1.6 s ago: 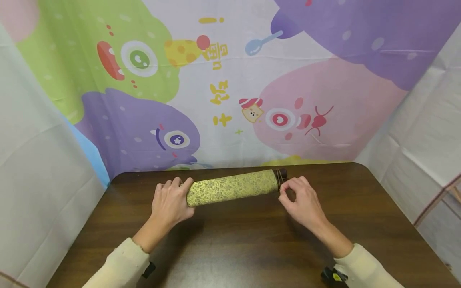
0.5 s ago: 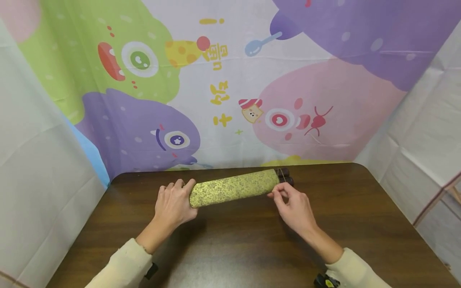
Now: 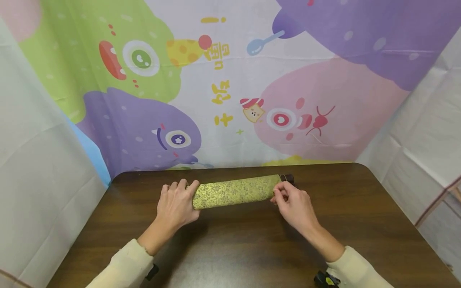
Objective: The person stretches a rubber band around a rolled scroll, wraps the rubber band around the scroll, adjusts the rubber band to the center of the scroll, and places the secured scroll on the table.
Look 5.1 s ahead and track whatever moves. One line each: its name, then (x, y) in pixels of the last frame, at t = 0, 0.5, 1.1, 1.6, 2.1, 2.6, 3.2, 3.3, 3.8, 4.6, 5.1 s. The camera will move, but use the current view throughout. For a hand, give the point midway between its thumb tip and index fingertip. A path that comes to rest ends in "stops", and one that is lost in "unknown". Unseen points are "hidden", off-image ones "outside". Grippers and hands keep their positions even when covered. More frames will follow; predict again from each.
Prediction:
rolled gold patterned scroll: (233, 192) (233, 191) (233, 191) (233, 191) (234, 194) (235, 196) (235, 199) (235, 198) (235, 204) stops
thin yellow rubber band: (283, 179) (284, 177) (285, 177) (284, 178) (288, 188) (288, 192) (290, 199) (290, 200) (292, 205) stops
right hand: (269, 190) (272, 189) (277, 187) (280, 185) (283, 179) (282, 185) (281, 187) (281, 185) (282, 183) (275, 185) (280, 186)

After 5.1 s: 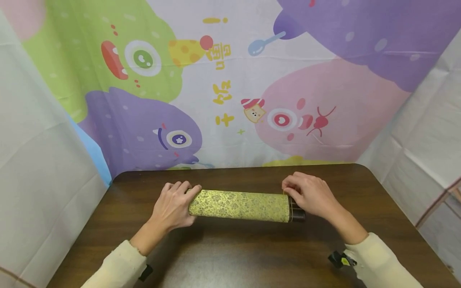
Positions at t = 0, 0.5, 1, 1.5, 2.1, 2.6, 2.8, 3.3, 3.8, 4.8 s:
rolled gold patterned scroll: (235, 205) (235, 206) (232, 198) (231, 195) stops
thin yellow rubber band: (290, 207) (291, 208) (286, 194) (284, 189) (283, 189) (281, 184) stops

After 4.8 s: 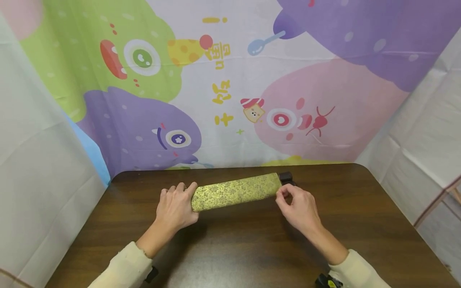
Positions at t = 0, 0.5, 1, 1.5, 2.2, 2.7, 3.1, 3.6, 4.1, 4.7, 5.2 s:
rolled gold patterned scroll: (232, 193) (231, 194) (230, 197) (232, 205) (234, 208) (233, 210) (231, 212) (233, 214) (231, 212) (233, 200) (230, 191)
thin yellow rubber band: (278, 183) (278, 186) (279, 191) (281, 201) (283, 207) (284, 208) (284, 210) (283, 214) (281, 214) (280, 196) (275, 174)
left hand: (192, 197) (190, 197) (189, 198) (192, 201) (194, 202) (193, 201) (194, 202) (193, 204) (192, 201) (193, 200) (198, 206)
right hand: (275, 193) (275, 195) (281, 189) (278, 195) (279, 201) (281, 196) (281, 195) (279, 197) (284, 189) (284, 186) (285, 171)

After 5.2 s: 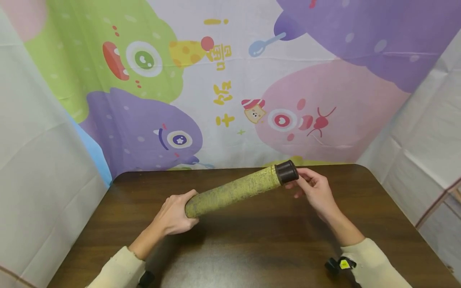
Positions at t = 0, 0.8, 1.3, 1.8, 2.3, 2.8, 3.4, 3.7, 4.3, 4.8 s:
thin yellow rubber band: (275, 176) (273, 171) (277, 172) (277, 170) stops
left hand: (198, 206) (199, 206) (203, 208) (206, 218) stops
right hand: (286, 173) (277, 177) (278, 179) (279, 177) (280, 176) (280, 173) (283, 171) (287, 171) (281, 175) (281, 174)

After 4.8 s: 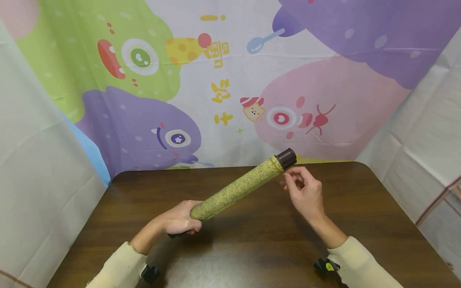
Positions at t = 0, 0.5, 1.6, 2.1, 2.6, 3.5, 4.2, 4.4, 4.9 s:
rolled gold patterned scroll: (233, 192) (231, 194) (237, 204) (238, 201) (235, 202) (238, 206) stops
thin yellow rubber band: (276, 166) (275, 173) (285, 200) (285, 200) (287, 199) (285, 206) (285, 207) (286, 203) hidden
left hand: (204, 218) (200, 207) (196, 202) (199, 199) (194, 199) (198, 202) stops
right hand: (280, 173) (289, 171) (277, 195) (284, 195) (282, 195) (276, 200) (276, 202) (278, 200) (275, 204)

